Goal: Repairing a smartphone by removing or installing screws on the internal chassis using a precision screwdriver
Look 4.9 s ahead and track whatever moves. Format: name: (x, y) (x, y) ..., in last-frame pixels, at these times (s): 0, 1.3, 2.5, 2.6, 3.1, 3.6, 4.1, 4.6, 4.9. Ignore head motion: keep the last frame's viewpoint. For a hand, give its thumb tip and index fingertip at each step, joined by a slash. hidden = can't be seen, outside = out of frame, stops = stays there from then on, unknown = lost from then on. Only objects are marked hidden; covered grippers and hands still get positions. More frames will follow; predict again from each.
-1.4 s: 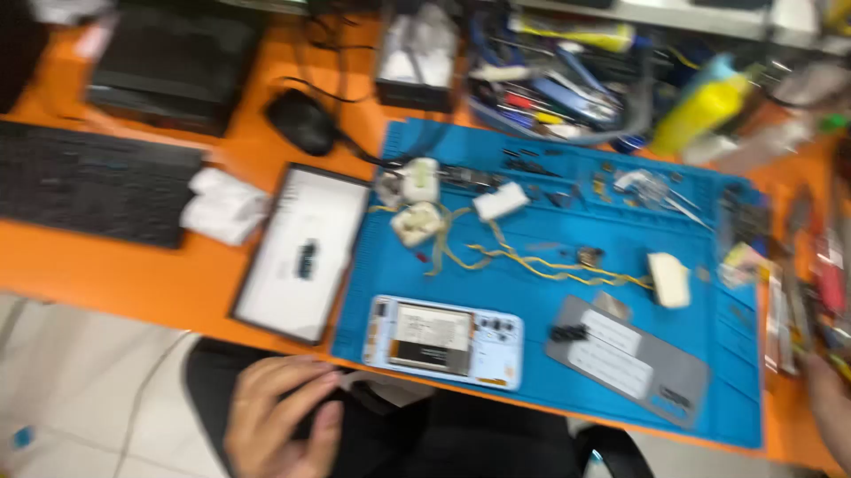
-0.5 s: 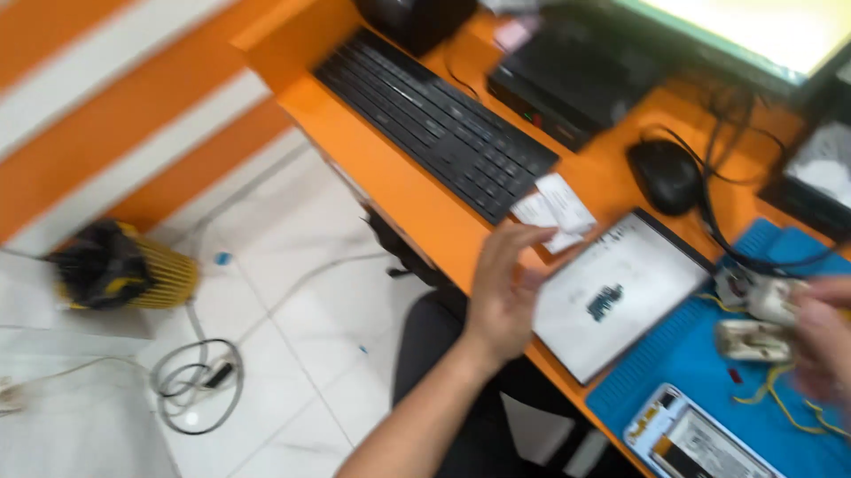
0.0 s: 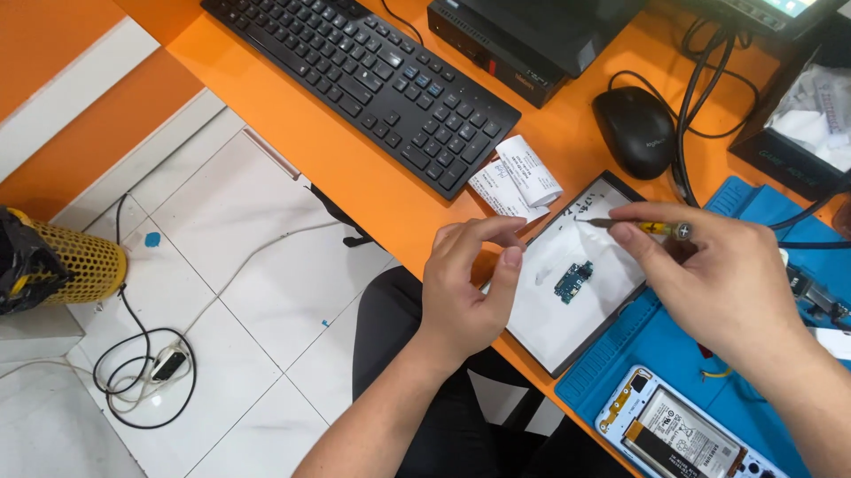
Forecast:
yellow and brass precision screwdriver: (649, 228) outside outside outside outside outside outside outside outside
left hand: (516, 249)/(522, 228) (540, 259)/(539, 251) outside/(847, 445) outside/(822, 441) outside/(845, 438) outside outside/(834, 431) outside (813, 462)/(806, 466)
right hand: (618, 230)/(614, 216) outside/(848, 410) outside outside outside/(850, 472) outside/(847, 475) outside outside outside

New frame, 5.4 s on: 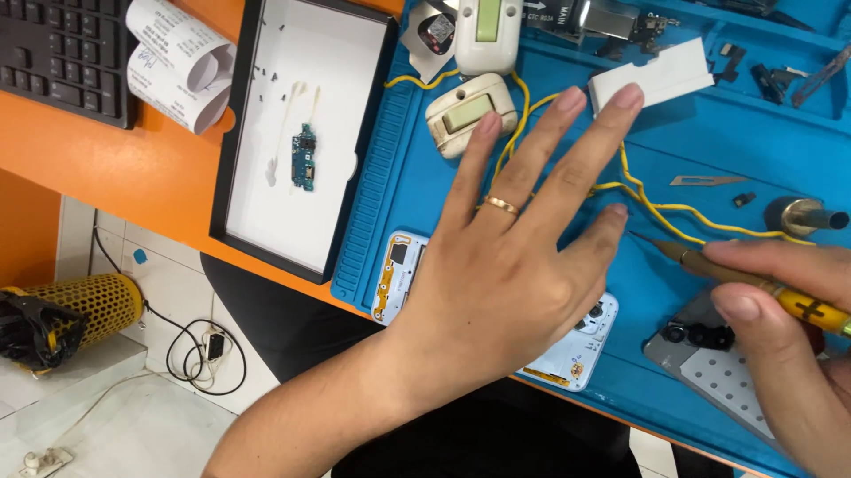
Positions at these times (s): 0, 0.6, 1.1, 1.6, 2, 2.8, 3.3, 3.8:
yellow and brass precision screwdriver: (770, 288) (738, 329) (737, 328) (749, 320) (753, 351) (750, 369) stops
tiny dark screw: hidden (619, 234) (619, 234) (622, 238) (627, 311) (621, 327) stops
left hand: (617, 214)/(605, 225) (554, 251)/(541, 265) (487, 260)/(483, 254) (490, 268)/(486, 261) (565, 304)/(553, 310) (584, 310)/(581, 317) (579, 305)/(576, 322) (582, 302)/(580, 317)
right hand: (729, 284)/(721, 243) (703, 326)/(697, 277) (703, 322)/(701, 278) (712, 317)/(714, 270) (793, 391)/(764, 330) (775, 414)/(744, 344) (796, 418)/(756, 343) (776, 421)/(745, 341)

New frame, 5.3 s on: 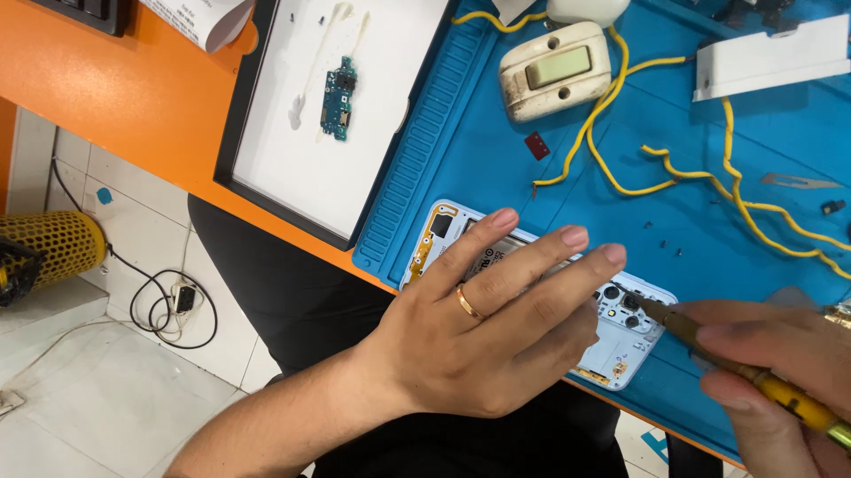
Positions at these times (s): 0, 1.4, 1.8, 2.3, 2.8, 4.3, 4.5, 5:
yellow and brass precision screwdriver: (750, 372) (751, 366) (722, 351) (741, 308) (793, 307) (701, 325) (734, 324) (697, 334)
left hand: (595, 332)/(588, 311) (587, 319)/(574, 314) (568, 326)/(570, 316) (565, 323)/(567, 314) (544, 384)/(557, 356) (544, 378)/(542, 345) (538, 371)/(548, 338) (537, 359)/(543, 338)
right hand: (712, 365)/(705, 336) (713, 379)/(710, 333) (675, 354)/(687, 295) (770, 330)/(743, 332) (748, 357)/(727, 326) (673, 359)/(683, 290) (720, 359)/(726, 324) (699, 379)/(707, 329)

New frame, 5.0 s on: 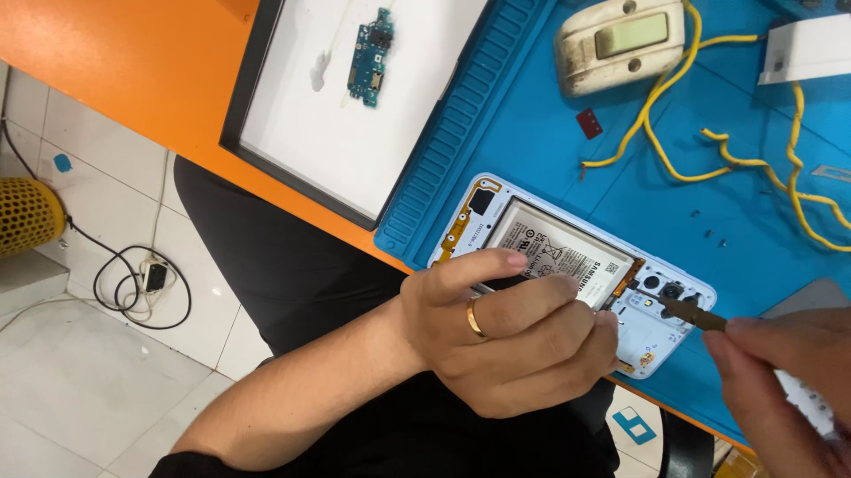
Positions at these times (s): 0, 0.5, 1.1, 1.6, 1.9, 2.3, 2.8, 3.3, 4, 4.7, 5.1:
yellow and brass precision screwdriver: (715, 323) (748, 397) (736, 414) (718, 361) (714, 358) (739, 384) (765, 342) (756, 354) (738, 380) (829, 298) (829, 312)
tiny dark screw: (723, 243) (723, 243) (723, 243) (723, 243) (723, 243) (723, 243) (723, 243) (723, 243) (723, 243) (718, 267) (705, 285)
left hand: (604, 348)/(598, 326) (623, 349)/(607, 315) (619, 345)/(612, 311) (634, 431)/(642, 311) (623, 431)/(617, 331) (596, 417)/(602, 324) (599, 418)/(603, 331) (582, 410)/(592, 332) (597, 410)/(595, 331) (621, 406)/(607, 318) (622, 408)/(606, 319)
right hand: (716, 366)/(726, 318) (768, 463)/(771, 404) outside/(728, 450) (738, 462)/(735, 366) (713, 446)/(715, 356) (686, 457)/(669, 382) (765, 391)/(755, 361) unknown

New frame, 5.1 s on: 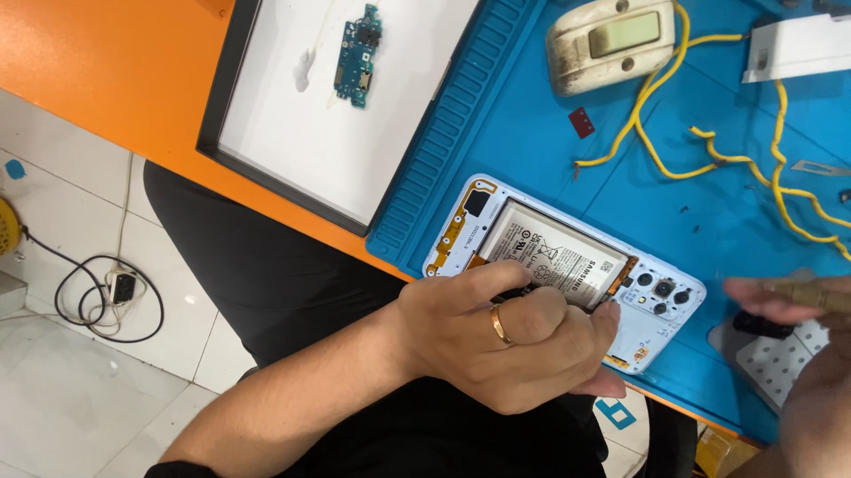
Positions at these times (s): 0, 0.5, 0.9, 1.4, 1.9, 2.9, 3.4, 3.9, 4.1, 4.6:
yellow and brass precision screwdriver: (807, 292) (796, 290) (799, 290) (799, 290) (800, 290) (791, 330) (825, 336) (792, 334) (822, 347) (812, 343)
tiny dark screw: (703, 271) (689, 294) (690, 290) (688, 288) (688, 288) (684, 287) (706, 287) (701, 293) (706, 293) (694, 295)
right hand: outside/(768, 306) (838, 273)/(735, 316) (840, 282)/(726, 313) (839, 282)/(732, 318) (839, 280)/(747, 317) (795, 336)/(793, 313) (807, 349)/(807, 352) (790, 361)/(791, 365) (790, 372)/(798, 376) (757, 354)/(774, 365)

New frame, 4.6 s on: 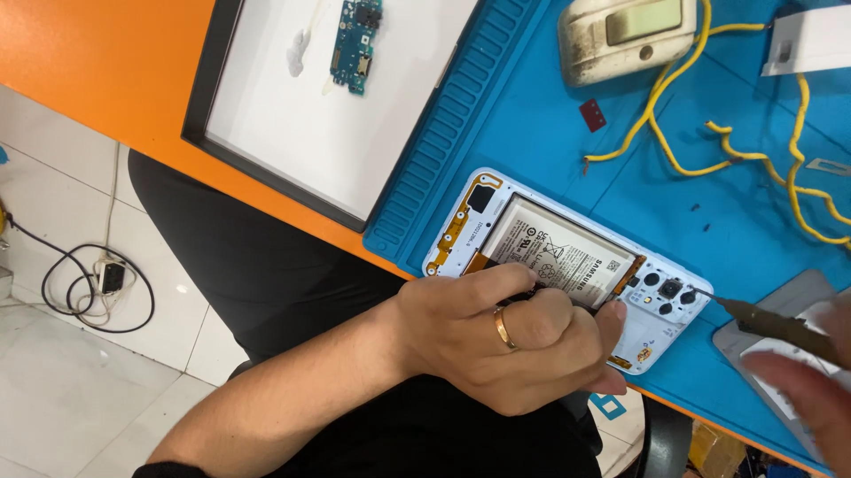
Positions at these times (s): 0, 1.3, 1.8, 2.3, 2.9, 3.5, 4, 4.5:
yellow and brass precision screwdriver: (806, 337) (780, 331) (793, 307) (813, 270) (809, 254) (722, 406) (745, 400) (734, 408)
tiny dark screw: (706, 227) (706, 227) (706, 227) (706, 227) (711, 235) (667, 310) (705, 307) (699, 312)
left hand: (626, 393)/(616, 307) (637, 398)/(626, 309) (636, 401)/(624, 310) (638, 398)/(627, 307) (637, 394)/(621, 303) (641, 398)/(632, 304) (635, 411)/(624, 322) (632, 411)/(622, 322)
right hand: (751, 347)/(767, 358) (735, 381)/(727, 358) unknown

